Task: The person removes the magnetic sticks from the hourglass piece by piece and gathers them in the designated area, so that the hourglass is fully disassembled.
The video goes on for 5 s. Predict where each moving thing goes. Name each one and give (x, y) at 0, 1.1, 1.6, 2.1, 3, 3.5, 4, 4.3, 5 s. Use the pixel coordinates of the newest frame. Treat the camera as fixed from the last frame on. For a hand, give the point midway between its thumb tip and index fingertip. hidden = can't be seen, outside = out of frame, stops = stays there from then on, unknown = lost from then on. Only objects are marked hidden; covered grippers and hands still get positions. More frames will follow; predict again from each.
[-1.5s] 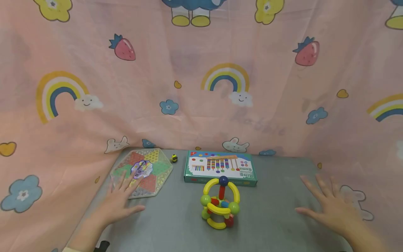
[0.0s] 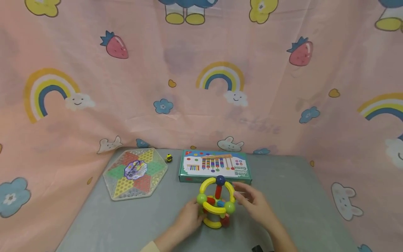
yellow curved magnetic stick: (215, 209) (209, 200) (210, 196) (210, 195) (211, 194) (212, 193) (210, 193) (209, 191) (198, 187)
green magnetic ball: (230, 207) (220, 216) (217, 211) stops
yellow curved magnetic stick: (231, 190) (236, 213) stops
dark blue magnetic ball: (220, 180) (238, 195) stops
left hand: (213, 210) (220, 205) (218, 198) (215, 183) (222, 192) (223, 194) (221, 194) (220, 191) (210, 185)

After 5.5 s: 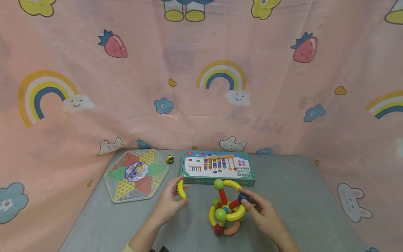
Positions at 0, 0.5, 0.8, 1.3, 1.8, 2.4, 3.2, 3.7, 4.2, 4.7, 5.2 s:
yellow curved magnetic stick: (181, 189) (169, 199) (163, 204) (159, 207) stops
green magnetic ball: (220, 215) (220, 215) (220, 215) (220, 215) (220, 216) (221, 216) (223, 225) (228, 219) (234, 211) (237, 210) (238, 205)
yellow curved magnetic stick: (237, 216) (237, 215) (237, 215) (237, 215) (236, 216) (237, 216) (238, 220) (238, 207) (237, 195) (234, 193) (232, 189)
dark blue magnetic ball: (243, 199) (243, 199) (243, 197) (243, 198) (243, 198) (243, 198) (239, 199) (232, 189) (226, 183) (221, 185) (217, 184)
left hand: (193, 187) (181, 198) (175, 204) (170, 207) (179, 197) (228, 205) (230, 207) (227, 204) (228, 200) (232, 205) (231, 203)
right hand: (244, 192) (244, 191) (245, 189) (245, 190) (245, 191) (246, 190) (241, 193) (242, 191) (240, 193) (240, 193) (240, 201)

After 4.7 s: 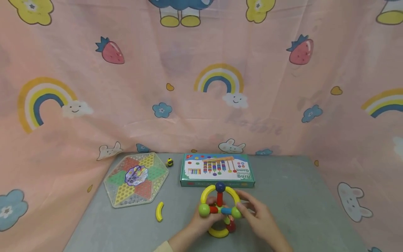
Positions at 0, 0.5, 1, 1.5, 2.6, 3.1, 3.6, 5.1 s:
green magnetic ball: (237, 212) (238, 207) (238, 207) (240, 208) (247, 206) (264, 194) (270, 189) (263, 187)
yellow curved magnetic stick: (234, 195) (232, 191) (230, 192) (230, 192) (230, 192) (224, 190) (224, 190) (231, 193)
right hand: (240, 194) (240, 202) (239, 204) (239, 204) (245, 201) (263, 189) (271, 186) (273, 181)

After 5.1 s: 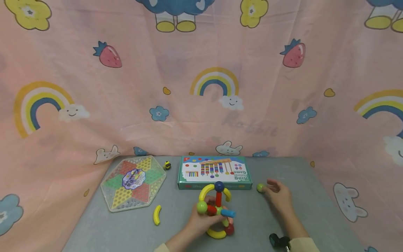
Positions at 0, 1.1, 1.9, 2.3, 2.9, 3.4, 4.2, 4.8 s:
yellow curved magnetic stick: (228, 194) (231, 198) (235, 202) (235, 202) (233, 207) (229, 209) (230, 213) (228, 217)
dark blue magnetic ball: (219, 186) (225, 187) (230, 188) (230, 188) (232, 192) (231, 193) (233, 197) (234, 204)
right hand: (270, 182) (243, 178) (233, 177) (233, 178) (235, 183) stops

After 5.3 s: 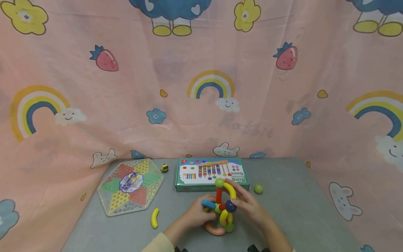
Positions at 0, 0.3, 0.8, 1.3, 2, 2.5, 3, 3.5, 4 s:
yellow curved magnetic stick: (223, 218) (221, 217) (222, 216) (221, 214) (220, 229) (191, 209) (175, 199) (164, 199) (160, 214)
left hand: (226, 207) (224, 204) (206, 190) (231, 210) (229, 212) (197, 194) (182, 192) (178, 196) (172, 213)

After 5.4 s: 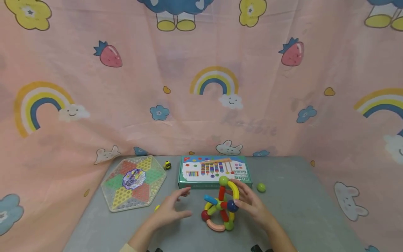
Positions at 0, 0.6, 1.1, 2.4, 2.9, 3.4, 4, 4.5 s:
dark blue magnetic ball: (232, 206) (233, 206) (231, 206) (233, 205) (234, 206) (240, 206) (247, 201) (248, 198)
left hand: (197, 197) (226, 193) stops
right hand: (237, 187) (239, 188) (240, 190) (234, 203) (236, 205) (241, 203) (245, 198) (247, 193)

